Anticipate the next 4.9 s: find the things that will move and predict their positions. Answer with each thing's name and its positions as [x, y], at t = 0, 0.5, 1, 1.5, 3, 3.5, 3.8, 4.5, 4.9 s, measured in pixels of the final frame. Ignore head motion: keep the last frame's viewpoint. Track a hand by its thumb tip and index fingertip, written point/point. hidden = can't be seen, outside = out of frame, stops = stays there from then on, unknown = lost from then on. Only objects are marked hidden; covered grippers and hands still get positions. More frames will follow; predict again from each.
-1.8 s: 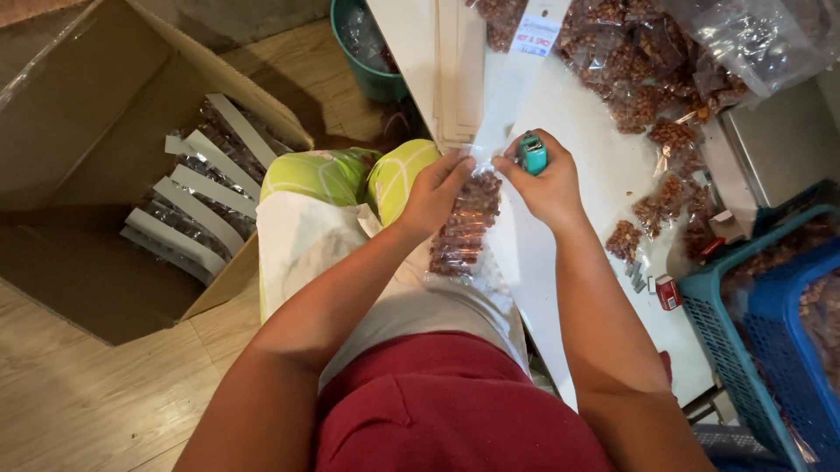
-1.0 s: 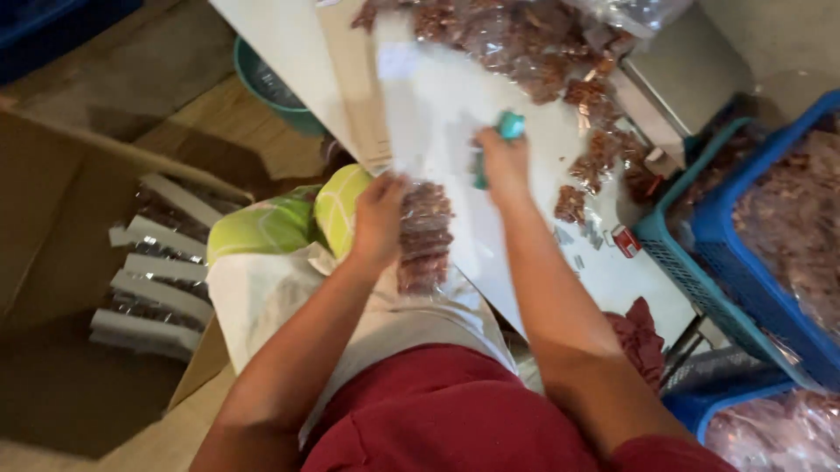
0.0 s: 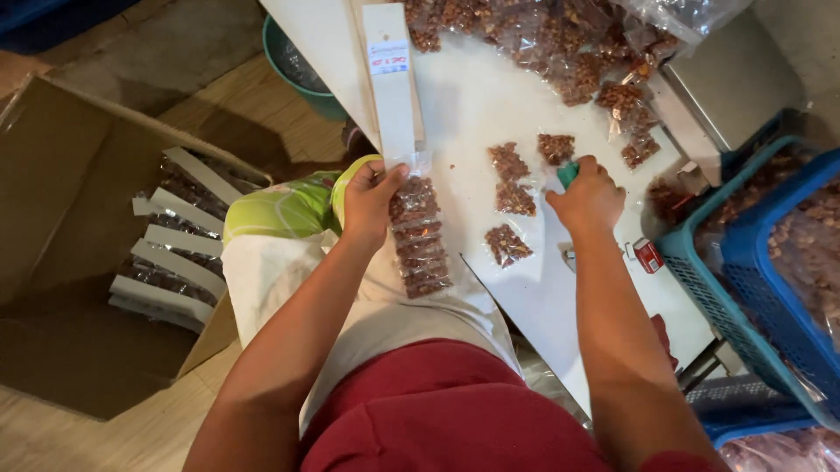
teal stapler: [568, 173] [578, 148] [576, 169] [475, 151] [551, 154] [484, 134] [492, 125] [573, 122] [551, 172]
labelled cardboard strip with snack packets: [403, 155] [405, 154] [413, 154] [421, 151] [409, 150] [429, 145] [430, 149] [426, 148] [418, 145]
small clear packet of nuts: [508, 161] [508, 161] [508, 161] [508, 161] [508, 161] [444, 171] [451, 171] [439, 169] [428, 165]
small clear packet of nuts: [555, 148] [557, 119] [554, 158] [428, 191] [418, 179] hidden hidden hidden hidden
left hand: [406, 168]/[396, 168] [410, 168]/[400, 168] [415, 165]/[405, 165] [400, 169]/[409, 160] [417, 153]/[404, 144] [410, 136]/[423, 129] [417, 146]/[422, 125] [423, 145]/[422, 142] [415, 139]/[404, 135]
right hand: [560, 188]/[581, 170] [574, 159]/[584, 131] [557, 175]/[567, 169] [445, 161]/[446, 148] [529, 168]/[534, 163] [449, 143]/[458, 136] [449, 125]/[464, 123] [553, 103]/[559, 104] [530, 187]/[536, 174]

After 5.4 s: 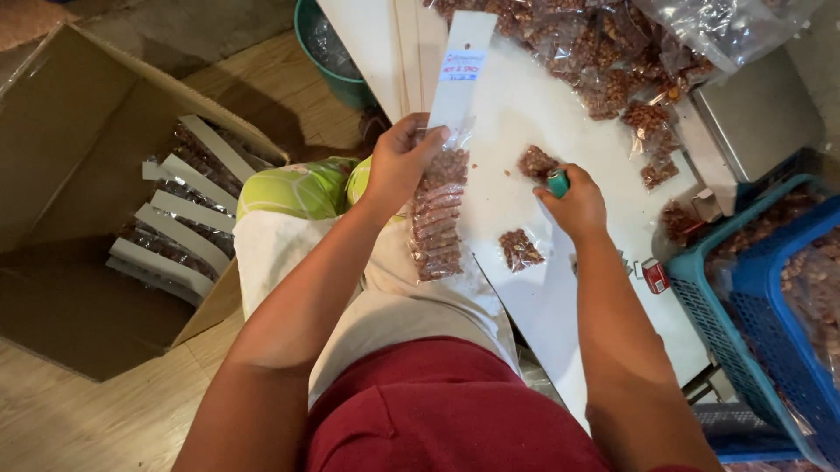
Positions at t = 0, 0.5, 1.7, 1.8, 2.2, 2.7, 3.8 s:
teal stapler: [558, 184] [541, 136] [593, 140] [598, 169] [553, 224] [553, 116] [601, 171]
labelled cardboard strip with snack packets: [448, 144] [452, 137] [447, 141] [445, 135] [445, 137] [475, 151] [430, 192]
small clear packet of nuts: [521, 249] [521, 249] [521, 249] [521, 249] [513, 241] [481, 154] hidden
small clear packet of nuts: [537, 164] [471, 180] [451, 155] [446, 153] [447, 158] hidden hidden
left hand: [444, 133]/[441, 123] [453, 119]/[453, 105] [453, 118]/[450, 124] [445, 113]/[442, 115] [447, 116]/[445, 98] [473, 111]/[486, 105] [420, 184]/[424, 175]
right hand: [542, 193]/[556, 175] [499, 149]/[511, 141] [570, 139]/[578, 132] [575, 172]/[575, 169] [537, 242]/[539, 242] [494, 117]/[525, 110] [615, 94]/[573, 69]

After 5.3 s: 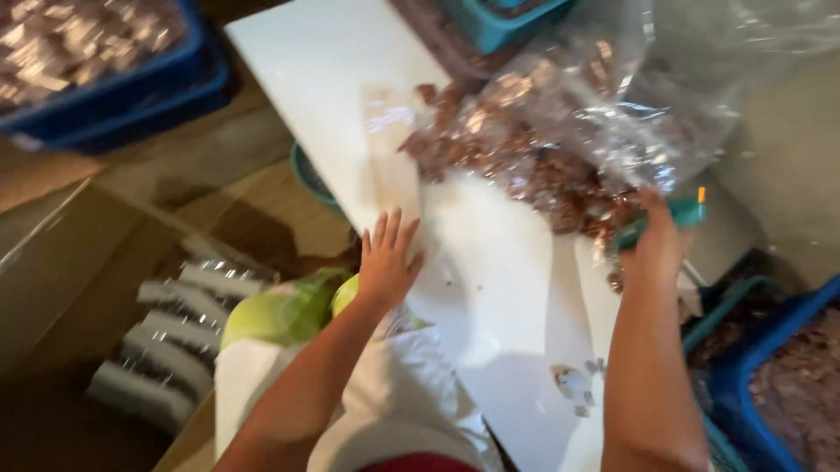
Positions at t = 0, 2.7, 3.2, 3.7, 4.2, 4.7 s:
teal stapler: [667, 219] hidden hidden [437, 18] [357, 231] [424, 323]
large clear plastic bag: [630, 98] hidden hidden [228, 249] [79, 279] [221, 190]
left hand: [421, 256]/[413, 222] [444, 260]/[434, 219] [413, 254]/[383, 221] [127, 368]/[140, 341] [30, 306]/[48, 284] [124, 113]/[119, 117]

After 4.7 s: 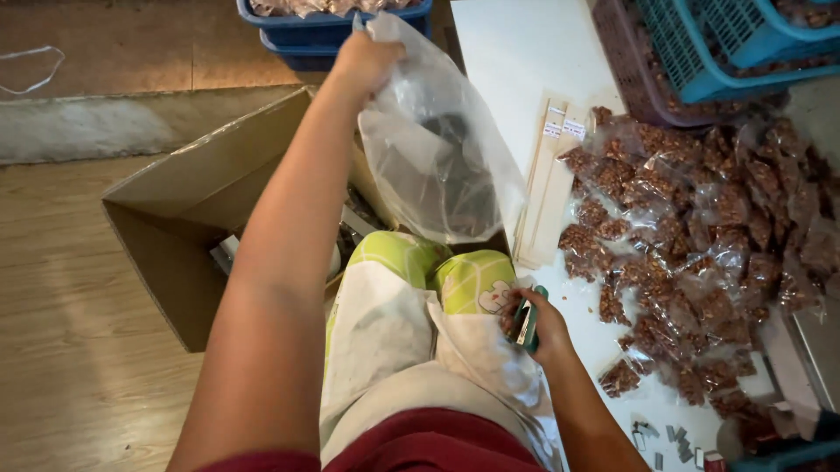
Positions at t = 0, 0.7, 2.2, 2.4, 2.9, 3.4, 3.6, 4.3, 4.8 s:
teal stapler: [529, 320] [506, 300] [523, 290] [643, 346] [760, 384] [728, 381] [716, 373] [815, 181] [764, 188]
large clear plastic bag: [433, 138] [411, 163] [464, 168] [454, 146] [407, 141] [410, 155] stops
small clear packet of nuts: hidden hidden hidden hidden [581, 163] [581, 163] [581, 163] [557, 153] [520, 153]
left hand: [399, 51]/[388, 52] [388, 69]/[384, 39] [506, 185]/[473, 102] [458, 86]/[443, 40] [425, 194]/[414, 160] [539, 221]/[515, 196] [547, 249]/[519, 217] [567, 238]/[551, 186] [569, 235]/[560, 184]
right hand: [520, 290]/[514, 294] [481, 306]/[476, 290] [496, 292]/[500, 283] [644, 333]/[633, 322] [755, 356]/[806, 383] [724, 350]/[748, 361] [707, 345]/[727, 356] [781, 180]/[820, 167] [767, 211]/[745, 167]

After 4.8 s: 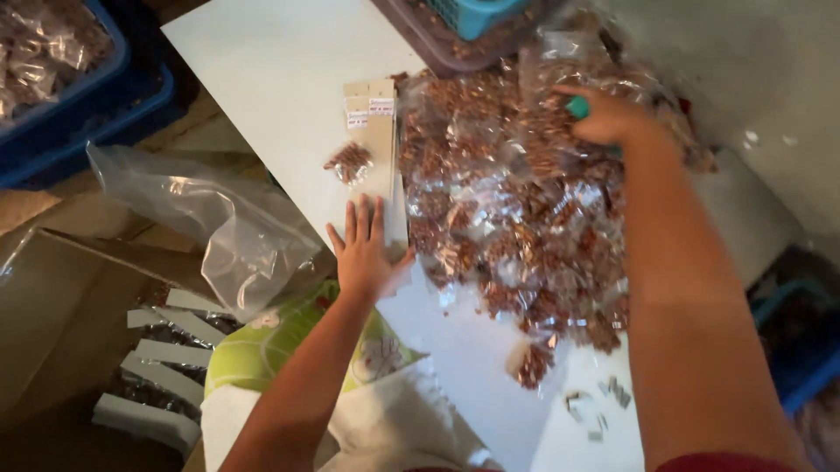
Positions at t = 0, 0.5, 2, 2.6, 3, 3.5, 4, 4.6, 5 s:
teal stapler: [577, 108] [512, 214] [493, 419] [474, 402] [448, 398] [491, 335] [492, 354] [463, 358] [453, 364]
long labelled cardboard strip: hidden hidden [415, 288] [402, 309] [401, 313] [455, 294] [351, 282] [402, 277] [450, 295]
small clear packet of nuts: hidden hidden [437, 447] [415, 438] [412, 425] [413, 413] [366, 396] hidden hidden
small clear packet of nuts: hidden hidden hidden hidden hidden hidden [467, 342] [409, 399] [408, 412]
left hand: [415, 248]/[378, 197] [405, 283]/[388, 236] [398, 379]/[399, 361] [401, 413]/[407, 391] [398, 411]/[399, 383] [416, 394]/[412, 378] [348, 362]/[351, 342] [390, 374]/[396, 351] [396, 394]/[401, 365]
right hand: [589, 135]/[552, 89] [524, 243]/[491, 196] [459, 444]/[463, 416] [424, 416]/[448, 392] [461, 376]/[453, 336] [477, 320]/[478, 306] [475, 367]/[491, 355] [421, 368]/[433, 356] [478, 321]/[452, 320]

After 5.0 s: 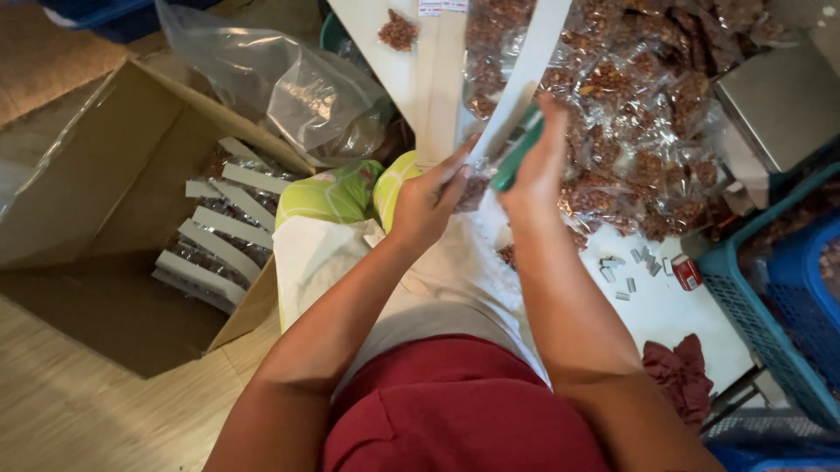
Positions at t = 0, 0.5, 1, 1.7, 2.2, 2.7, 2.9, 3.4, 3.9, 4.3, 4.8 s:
teal stapler: [518, 147] [573, 158] [561, 190] [561, 139] [539, 152] [651, 177] [597, 160] [518, 177] [545, 145] [510, 149] [546, 131]
long labelled cardboard strip: [529, 66] [494, 80] [449, 83] [523, 71] [587, 94] [431, 92] [433, 88] [480, 89] [494, 71] [556, 79] [441, 109]
small clear packet of nuts: [471, 191] [462, 219] [441, 206] hidden hidden hidden hidden hidden hidden hidden hidden
small clear packet of nuts: hidden hidden [502, 220] [478, 192] [462, 204] [450, 212] [450, 214] hidden hidden hidden hidden
small clear packet of nuts: hidden hidden hidden hidden hidden [583, 198] [573, 193] [461, 213] [478, 197] [466, 211] [454, 227]
left hand: [463, 174]/[471, 145] [448, 187]/[453, 184] [431, 176]/[430, 161] [468, 174]/[473, 149] [493, 192]/[492, 163] [440, 178]/[436, 184] [440, 179]/[432, 179] [451, 173]/[459, 167] [464, 180]/[470, 176] [477, 187]/[480, 168] [447, 190]/[446, 198]
right hand: [553, 88]/[521, 108] [546, 175]/[570, 161] [526, 213]/[530, 193] [571, 99]/[553, 110] [571, 102]/[547, 131] [616, 177]/[636, 178] [587, 176]/[610, 168] [493, 197]/[499, 184] [501, 133]/[518, 136] [544, 102]/[516, 118] [538, 146]/[555, 129]

